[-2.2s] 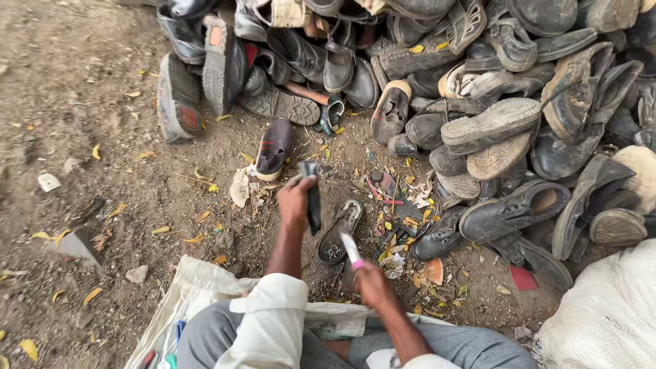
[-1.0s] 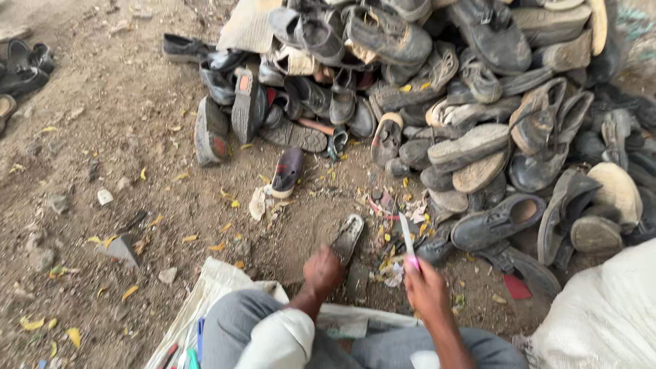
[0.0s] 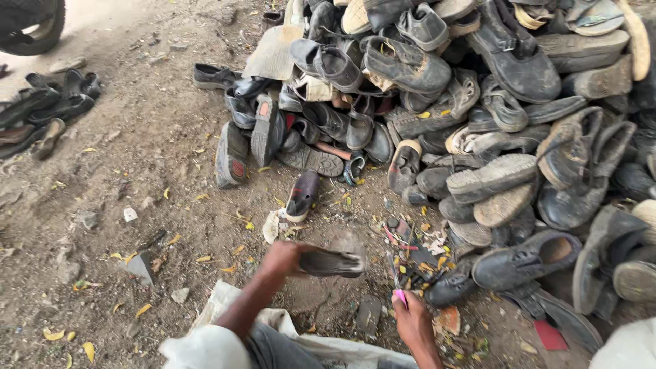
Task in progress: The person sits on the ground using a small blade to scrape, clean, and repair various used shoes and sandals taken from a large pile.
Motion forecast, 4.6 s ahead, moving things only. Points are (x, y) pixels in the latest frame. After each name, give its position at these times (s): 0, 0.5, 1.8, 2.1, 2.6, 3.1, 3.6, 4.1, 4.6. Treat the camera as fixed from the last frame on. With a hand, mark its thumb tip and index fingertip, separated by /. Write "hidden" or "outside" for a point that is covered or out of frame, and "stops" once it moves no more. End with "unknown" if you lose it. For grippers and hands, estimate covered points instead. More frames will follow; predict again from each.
pink-handled knife: (398, 287) (381, 288) (390, 284) (388, 276) (385, 268) (385, 263) (387, 269) (383, 273) (380, 275)
small black and teal sandal: (354, 169) (354, 169) (367, 256) (368, 248) (369, 245) stops
left hand: (309, 266)/(320, 245) (336, 182)/(330, 179) (369, 262)/(370, 255) (369, 255)/(367, 245) (373, 255)/(372, 248) (371, 252)/(372, 246) (367, 253)/(374, 246) (369, 246)/(371, 245) (367, 239)/(367, 238)
right hand: (394, 297)/(394, 296) (380, 298)/(381, 293) (390, 294)/(389, 296) (390, 285)/(388, 287) (390, 276)/(390, 280) (388, 273)/(389, 279) (389, 273)/(392, 278) (386, 282)/(385, 288) (382, 283)/(383, 288)

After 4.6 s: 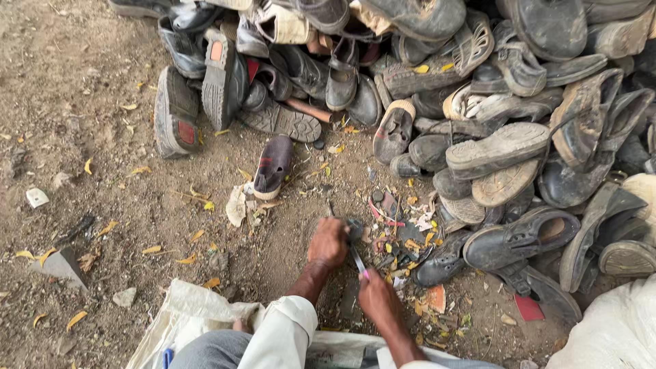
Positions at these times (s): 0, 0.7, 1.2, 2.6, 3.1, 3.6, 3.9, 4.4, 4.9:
pink-handled knife: (360, 264) (359, 261) (352, 258) (352, 283) (336, 297) (356, 260) (354, 260) (342, 232) (346, 258)
small black and teal sandal: (352, 231) (344, 231) (343, 230) (352, 238) (351, 232) (345, 239) (346, 238) (337, 237) (343, 238)
left hand: (344, 228)/(345, 225) (336, 234)/(334, 223) (340, 232)/(335, 223) (339, 224)/(339, 223) (337, 219)/(337, 221) (329, 232)/(331, 225) (332, 240)/(332, 237) (335, 242)/(336, 230) (332, 233)/(334, 227)
right hand: (363, 275)/(363, 279) (361, 273)/(362, 275) (355, 264)/(356, 270) (355, 294)/(359, 298) (341, 311)/(345, 315) (359, 270)/(360, 254) (355, 263)/(355, 247) (349, 253)/(344, 239) (347, 268)/(348, 245)

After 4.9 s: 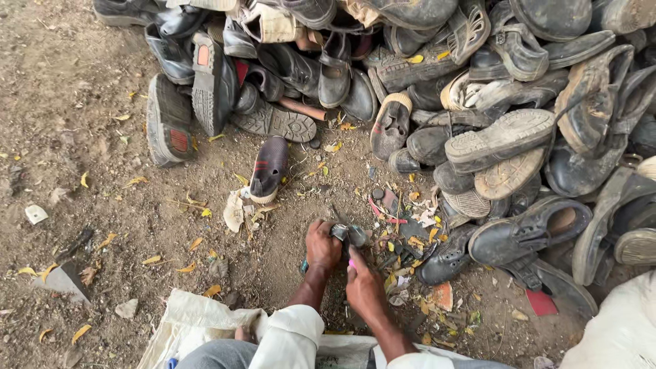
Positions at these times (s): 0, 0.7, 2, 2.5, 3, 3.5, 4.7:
left hand: (335, 231)/(337, 225) (334, 227)/(333, 223) (326, 242)/(319, 240) (329, 241)/(324, 240) (332, 245)/(327, 241) (334, 246)/(329, 242) (350, 236)/(342, 227)
right hand: (351, 266)/(352, 243) (345, 265)/(346, 248) (340, 266)/(342, 248) (349, 270)/(347, 253) (351, 267)/(350, 251) (347, 262)/(347, 250) (337, 266)/(334, 248)

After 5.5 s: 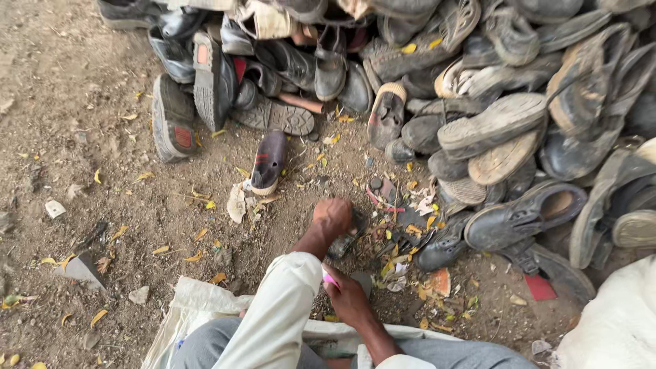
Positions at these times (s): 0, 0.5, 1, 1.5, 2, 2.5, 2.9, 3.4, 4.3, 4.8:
pink-handled knife: (328, 277) (397, 246) (397, 268) (400, 247) (405, 249) (391, 259) (408, 270) (391, 259) stops
small black and teal sandal: (346, 237) (349, 244) (349, 244) (356, 234) (79, 167) hidden hidden hidden hidden hidden
dusty black lace-up shoe: (492, 124) (492, 124) (492, 124) (492, 124) (492, 124) (492, 124) (512, 126) (329, 234) (335, 237) (333, 243)
left hand: (347, 227)/(340, 220) (7, 327)/(15, 324) (276, 265)/(264, 270) (343, 253)/(339, 226) (176, 233)/(182, 218) (407, 192)/(399, 169) (492, 164)/(474, 129) (315, 237)/(309, 245) (317, 258)/(317, 256) (217, 206)/(222, 207)
right hand: (329, 285)/(323, 266) (403, 272)/(405, 243) (399, 289)/(402, 261) (402, 268)/(408, 242) (403, 268)/(411, 241) (392, 277)/(397, 250) (398, 274)/(399, 254) (391, 275)/(390, 257) (390, 276)/(393, 253) (389, 275)/(393, 252)

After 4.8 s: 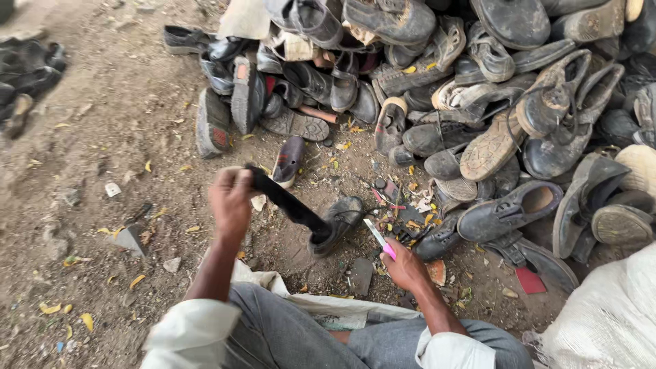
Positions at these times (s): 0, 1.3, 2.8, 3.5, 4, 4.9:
pink-handled knife: (382, 242) (371, 241) (363, 239) (366, 250) (366, 255) (370, 254)
dusty black lace-up shoe: (336, 224) (364, 218) (371, 213) (368, 214) (371, 215) (371, 207)
left hand: (247, 173)/(250, 175) (345, 238)/(341, 240) (353, 236)/(352, 239) (355, 238)/(354, 229) (350, 232)/(351, 233) (374, 225)/(361, 221)
right hand: (383, 253)/(388, 236) (376, 255)/(377, 247) (368, 255)/(372, 255) (369, 264)/(374, 262) (370, 270)/(374, 270) (373, 260)/(370, 263)

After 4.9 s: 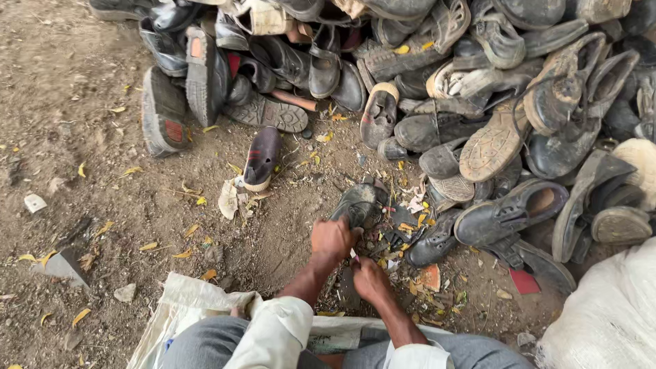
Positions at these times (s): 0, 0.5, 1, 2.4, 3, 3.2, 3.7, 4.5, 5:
pink-handled knife: (355, 257) (352, 259) (343, 274) (360, 255) (362, 260) (357, 258) (354, 257) (348, 247) (341, 250)
dusty black lace-up shoe: (356, 211) (354, 207) (353, 203) (341, 207) (341, 204) (340, 200) (333, 206) (311, 217) (316, 213)
left hand: (360, 230)/(345, 226) (360, 224)/(347, 230) (359, 219)/(345, 225) (360, 249)/(358, 241) (364, 241)/(360, 241) (361, 232)/(360, 234) (363, 225)/(364, 219) (346, 233)/(344, 232) (347, 222)/(345, 223)
right hand: (359, 264)/(355, 266) (351, 267)/(349, 278) (342, 279)/(343, 287) (359, 254)/(361, 265) (361, 267)/(355, 276) (355, 263)/(349, 275) (352, 260)/(348, 274) (346, 250)/(345, 264) (336, 259)/(334, 269)

